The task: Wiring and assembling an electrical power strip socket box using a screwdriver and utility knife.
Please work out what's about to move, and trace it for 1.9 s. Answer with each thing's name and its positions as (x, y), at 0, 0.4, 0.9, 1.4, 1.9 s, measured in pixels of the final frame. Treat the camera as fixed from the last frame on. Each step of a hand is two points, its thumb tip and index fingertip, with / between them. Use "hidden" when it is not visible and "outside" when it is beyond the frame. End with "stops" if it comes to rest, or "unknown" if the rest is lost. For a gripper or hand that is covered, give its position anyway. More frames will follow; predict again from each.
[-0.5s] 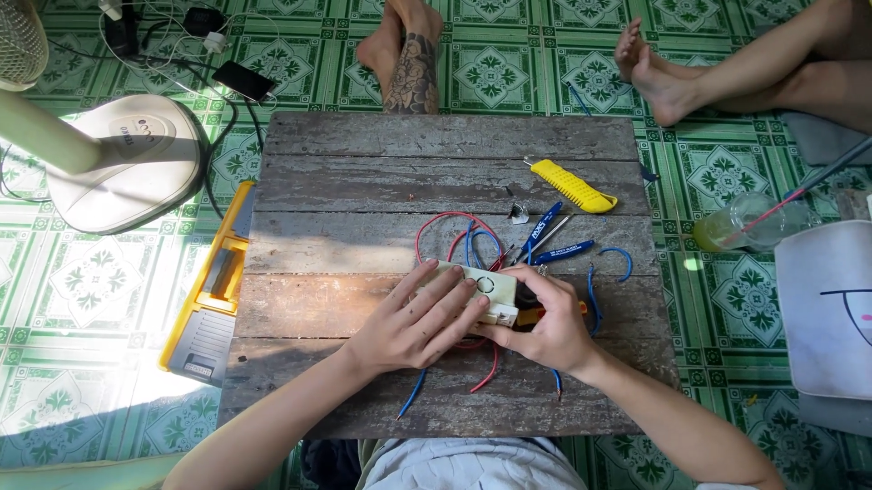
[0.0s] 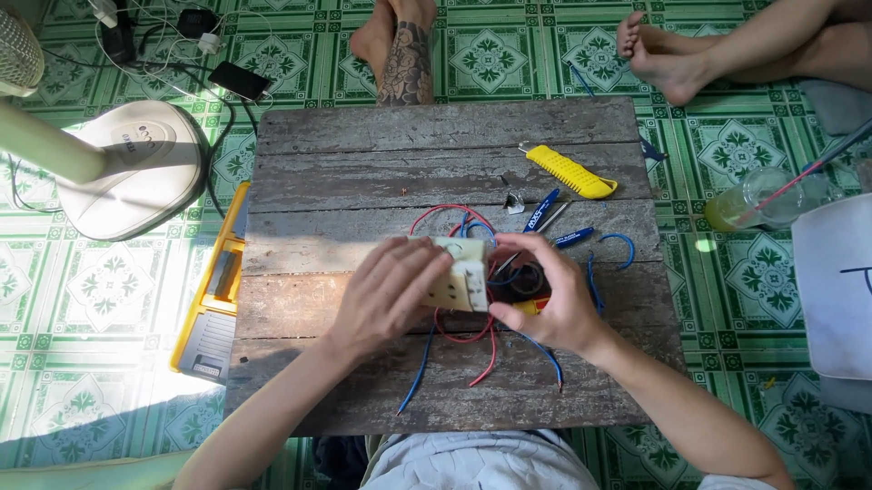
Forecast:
white and cream socket box: (447, 274) (437, 162) (441, 213) (443, 229) (436, 229)
looped red wire: (470, 331) (470, 331) (470, 331) (470, 331) (503, 352)
left hand: (443, 277)/(455, 252) (427, 195)/(443, 131) (429, 247)/(454, 184) (433, 271)/(458, 183) (485, 451)/(515, 402)
right hand: (484, 310)/(494, 241) (513, 287)/(515, 234) (515, 276)/(516, 240) (522, 267)/(512, 275) (488, 303)/(468, 288)

